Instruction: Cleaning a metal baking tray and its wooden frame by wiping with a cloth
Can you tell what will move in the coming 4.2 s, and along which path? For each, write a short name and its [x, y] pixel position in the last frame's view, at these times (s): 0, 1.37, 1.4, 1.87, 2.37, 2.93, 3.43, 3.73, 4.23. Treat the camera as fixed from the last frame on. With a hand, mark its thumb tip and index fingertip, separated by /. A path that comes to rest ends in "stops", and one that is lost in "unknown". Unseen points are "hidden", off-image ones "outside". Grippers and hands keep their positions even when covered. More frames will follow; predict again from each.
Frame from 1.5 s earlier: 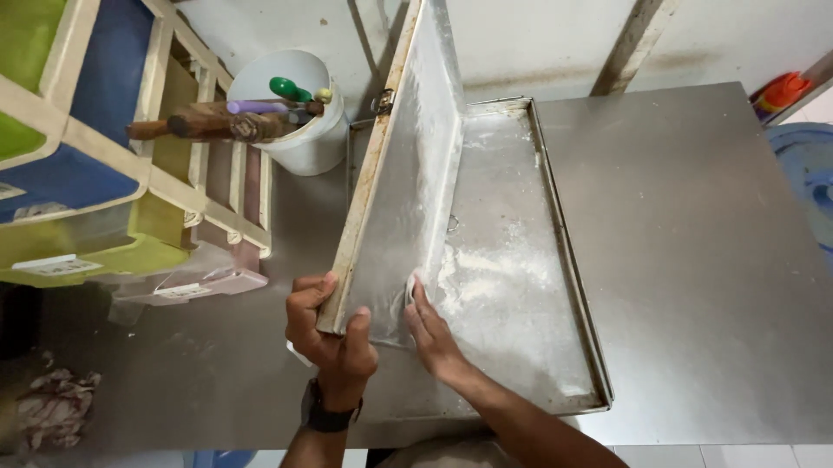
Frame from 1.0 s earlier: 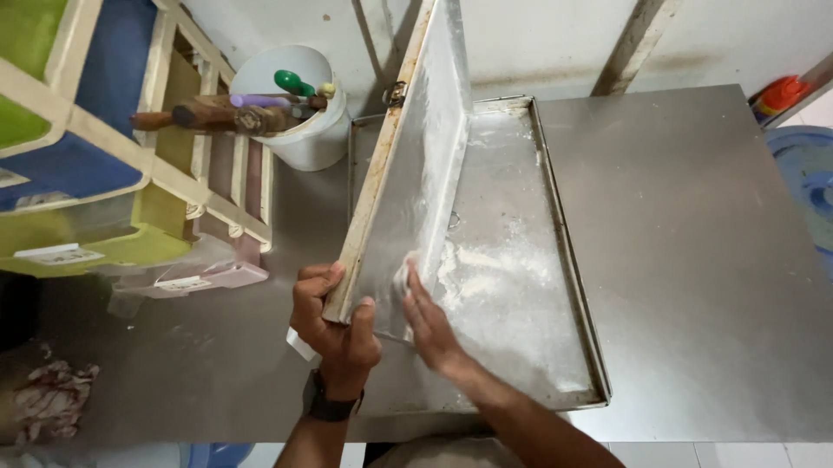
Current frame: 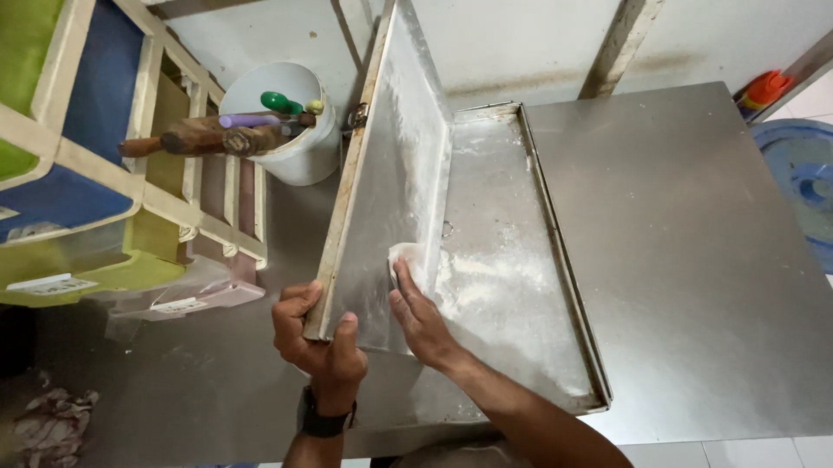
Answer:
metal baking tray with ring handle: [387, 189] [402, 176] [402, 178] [401, 175] [416, 174] [388, 183] [376, 196] [372, 222] [373, 242]
white wiping cloth: [405, 260] [414, 252] [415, 251] [416, 245] [408, 288] [467, 258] [475, 333] [502, 318] [505, 304]
left hand: [346, 316]/[320, 304] [363, 314]/[341, 293] [363, 315]/[341, 293] [365, 308]/[349, 289] [379, 294]/[370, 283] [363, 309]/[344, 277] [291, 277]/[279, 265] [267, 314]/[244, 296] [258, 336]/[249, 332]
right hand: [391, 293]/[396, 260] [406, 263]/[419, 238] [406, 263]/[419, 239] [406, 255]/[417, 232] [402, 300]/[400, 290] [476, 260]/[501, 253] [490, 308]/[491, 312] [506, 318]/[507, 303] [508, 305]/[520, 271]

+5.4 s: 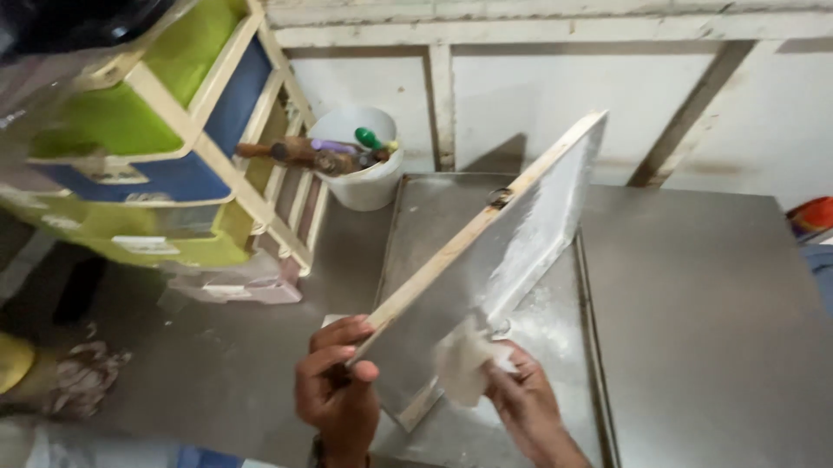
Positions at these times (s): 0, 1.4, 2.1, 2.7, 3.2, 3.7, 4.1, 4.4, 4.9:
metal baking tray with ring handle: [484, 260] [533, 250] [552, 267] [572, 285] [559, 272] [550, 266] [546, 265] [541, 264] [527, 253]
left hand: [369, 373]/[346, 358] [458, 377]/[427, 376] [480, 415]/[468, 404] [460, 427]/[457, 418] [427, 386]/[424, 387] [412, 362]/[410, 369] [404, 354]/[403, 364] [399, 349]/[397, 358] [405, 336]/[398, 342]
right hand: [484, 368]/[486, 350] [457, 423]/[424, 401] [448, 419]/[445, 399] [406, 419]/[402, 391] [427, 379]/[419, 358] [432, 381]/[430, 372] [451, 376]/[437, 363] [412, 374]/[407, 374] [422, 368]/[417, 365]

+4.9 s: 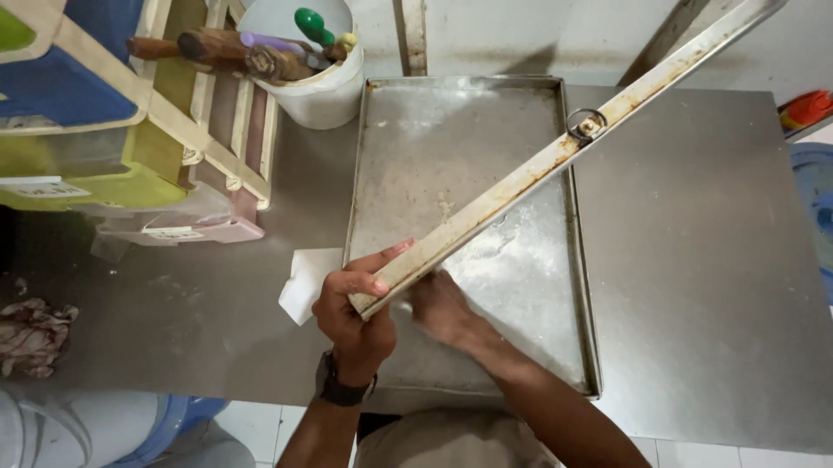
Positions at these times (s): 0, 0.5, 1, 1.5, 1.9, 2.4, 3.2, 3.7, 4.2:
metal baking tray with ring handle: [540, 172] [541, 166] [537, 166] [533, 168] [528, 168] [519, 169] [525, 164] [519, 157] [518, 155]
white wiping cloth: hidden [441, 284] [446, 286] [453, 288] [474, 322] [462, 334] hidden hidden [405, 292]
left hand: [391, 286]/[382, 291] [391, 284]/[379, 283] [387, 283]/[376, 284] [383, 288]/[375, 285] [380, 288]/[376, 284] [377, 290]/[377, 285] [377, 273]/[369, 278] [371, 249]/[363, 262] [374, 258]/[369, 266]
right hand: [408, 303]/[401, 299] [435, 274]/[444, 258] [432, 293]/[435, 271] [445, 299]/[455, 280] [486, 318]/[470, 303] [465, 344]/[457, 337] [396, 292]/[388, 290] [388, 291]/[384, 292] [407, 290]/[401, 286]

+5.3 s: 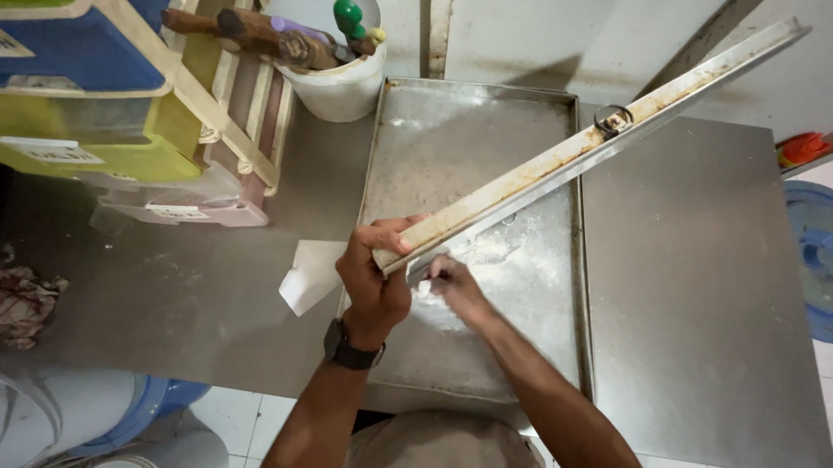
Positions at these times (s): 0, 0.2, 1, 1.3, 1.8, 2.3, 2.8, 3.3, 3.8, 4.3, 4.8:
metal baking tray with ring handle: [564, 162] [560, 160] [563, 165] [561, 164] [562, 162] [560, 159] [560, 159] [555, 156] [552, 144] [558, 145] [475, 193]
white wiping cloth: [424, 286] [445, 295] [448, 337] [451, 335] [448, 282] [428, 282] [409, 283] [412, 280] [416, 277] [420, 274] [506, 244]
left hand: [406, 243]/[402, 252] [402, 240]/[399, 249] [405, 246]/[402, 251] [404, 245]/[401, 250] [404, 247]/[400, 250] [401, 239]/[396, 250] [393, 227]/[388, 239] [388, 220]/[385, 232] [385, 210]/[379, 224] [388, 213]/[381, 222] [290, 278]/[266, 286]
right hand: [430, 283]/[431, 277] [441, 273]/[446, 270] [428, 321]/[426, 307] [433, 318]/[426, 308] [437, 282]/[446, 274] [395, 276]/[403, 284] [413, 271]/[409, 280] [391, 276]/[394, 282] [399, 271]/[405, 289] [426, 274]/[431, 278] [512, 241]/[524, 229]

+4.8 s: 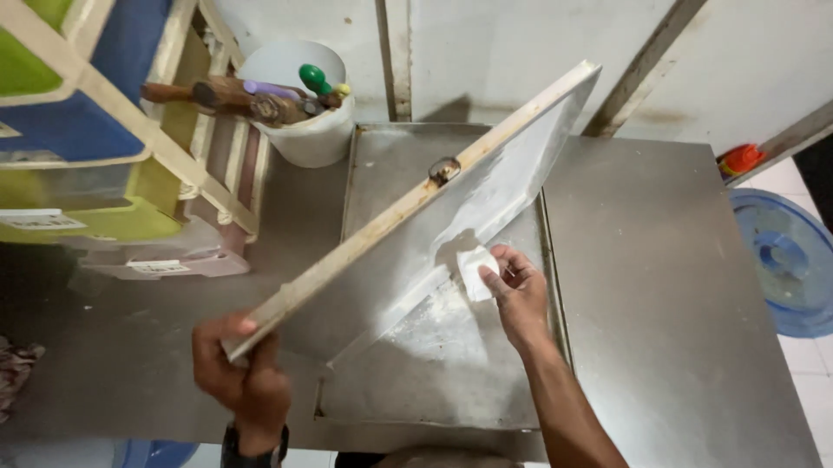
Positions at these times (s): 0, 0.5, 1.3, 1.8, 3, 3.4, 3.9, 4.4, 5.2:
metal baking tray with ring handle: [440, 227] [415, 239] [406, 240] [398, 240] [394, 239] [406, 256] [424, 268] [438, 273] [452, 262]
white wiping cloth: [476, 272] [479, 232] [484, 162] [417, 205] [451, 160] [539, 142] [580, 146] [582, 152] [446, 224]
left hand: [271, 322]/[248, 332] [258, 366]/[240, 367] [256, 356]/[236, 357] [259, 373]/[237, 355] [274, 376]/[252, 366] [224, 367]/[206, 356] [230, 357]/[230, 318] [400, 266]/[385, 242] [419, 222]/[440, 200]
right hand: [482, 268]/[492, 256] [404, 244]/[393, 241] [468, 176]/[483, 146] [415, 209]/[429, 172] [435, 180]/[439, 162] [531, 158]/[542, 145] [571, 156]/[580, 154] [570, 156]/[583, 157] [451, 220]/[454, 196]

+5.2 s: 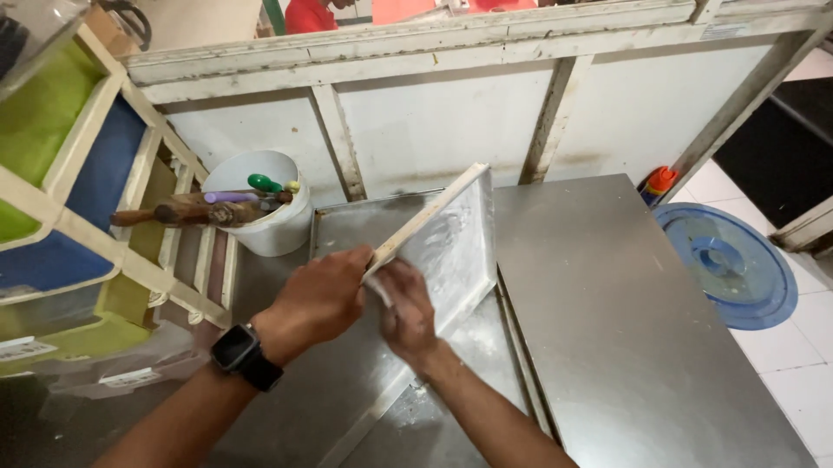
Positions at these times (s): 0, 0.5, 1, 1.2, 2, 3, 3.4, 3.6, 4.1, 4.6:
white wiping cloth: [380, 286] [421, 245] [478, 226] [465, 210] [482, 269] [431, 255] [452, 253] [442, 243] [461, 233] [459, 231]
left hand: [353, 288]/[373, 267] [354, 291]/[375, 272] [357, 292]/[372, 281] [356, 294]/[374, 278] [363, 297]/[378, 284] stops
right hand: [383, 282]/[382, 261] [417, 250]/[420, 223] [467, 246]/[471, 225] [460, 222]/[469, 195] [471, 277]/[480, 262] [414, 285]/[427, 259] [434, 280]/[448, 253] [435, 262]/[450, 236] [440, 263]/[453, 237] [441, 260]/[449, 235]

